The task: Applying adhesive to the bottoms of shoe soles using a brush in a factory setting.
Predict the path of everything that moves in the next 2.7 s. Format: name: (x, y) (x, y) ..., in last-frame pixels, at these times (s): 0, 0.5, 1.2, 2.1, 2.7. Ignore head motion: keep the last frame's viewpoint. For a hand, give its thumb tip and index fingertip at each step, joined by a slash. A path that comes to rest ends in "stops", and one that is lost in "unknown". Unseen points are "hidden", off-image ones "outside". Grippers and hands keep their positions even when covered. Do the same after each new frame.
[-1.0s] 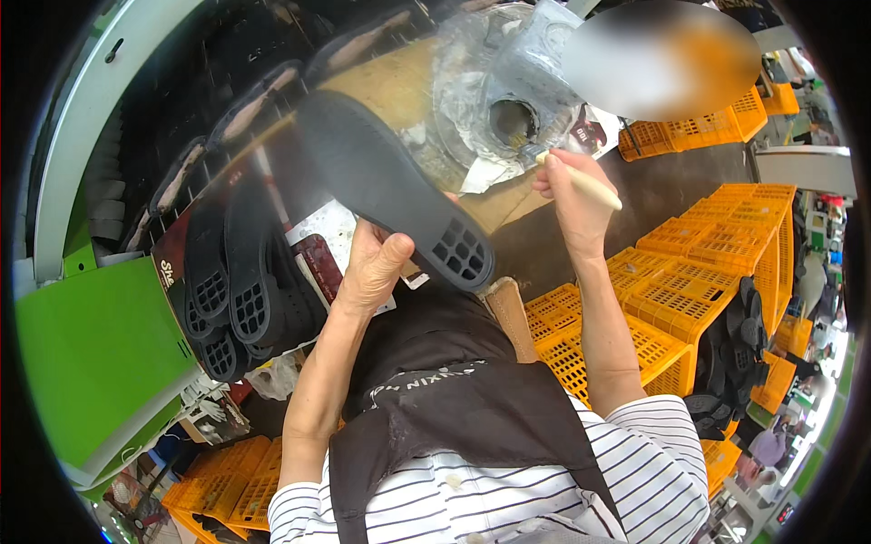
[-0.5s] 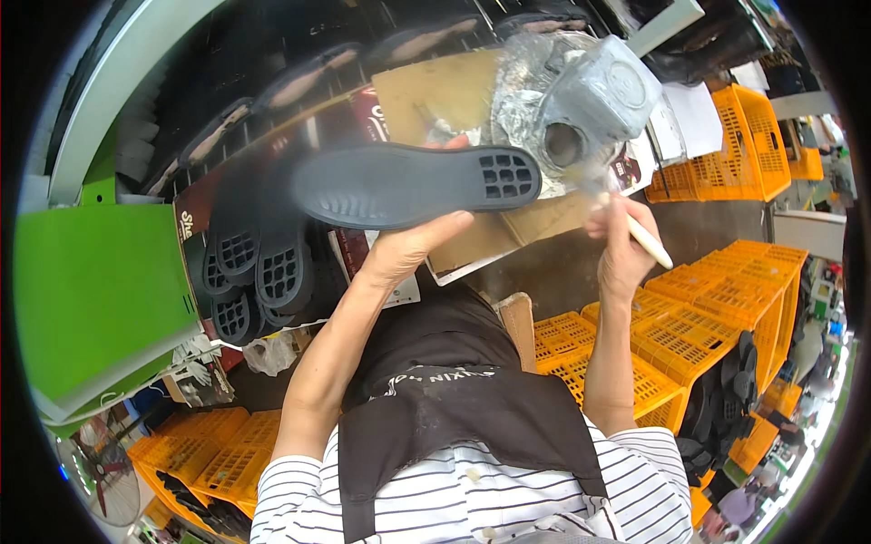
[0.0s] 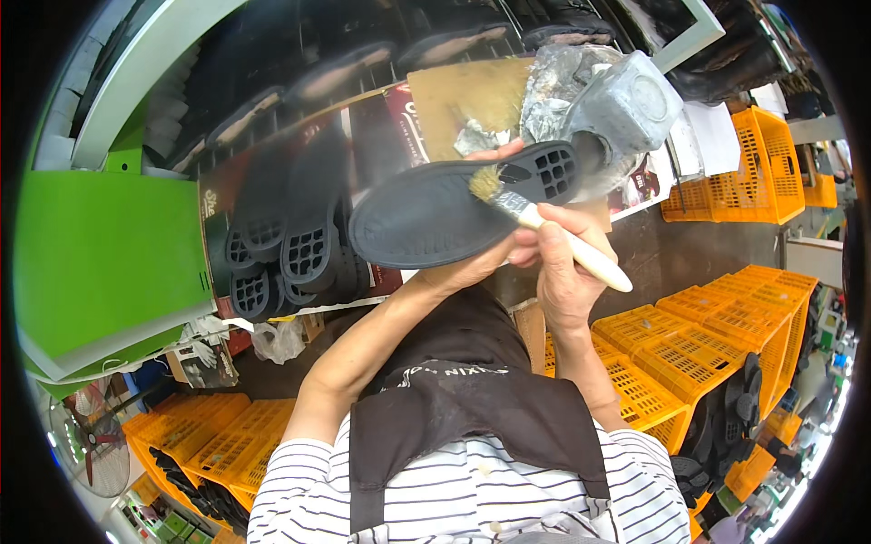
black rubber shoe sole: (460, 207) (486, 212) (469, 236) (434, 197) (451, 233)
white-handled glue brush: (548, 228) (504, 244) (539, 163) (493, 248) (486, 247)
left hand: (536, 221)/(514, 153) (535, 275)/(535, 229) (445, 264)/(487, 245) (387, 176)/(449, 174) (435, 184)/(483, 201)
right hand: (545, 226)/(542, 208) (482, 237)/(479, 218) (527, 155)/(517, 147) (470, 245)/(462, 238) (480, 253)/(463, 239)

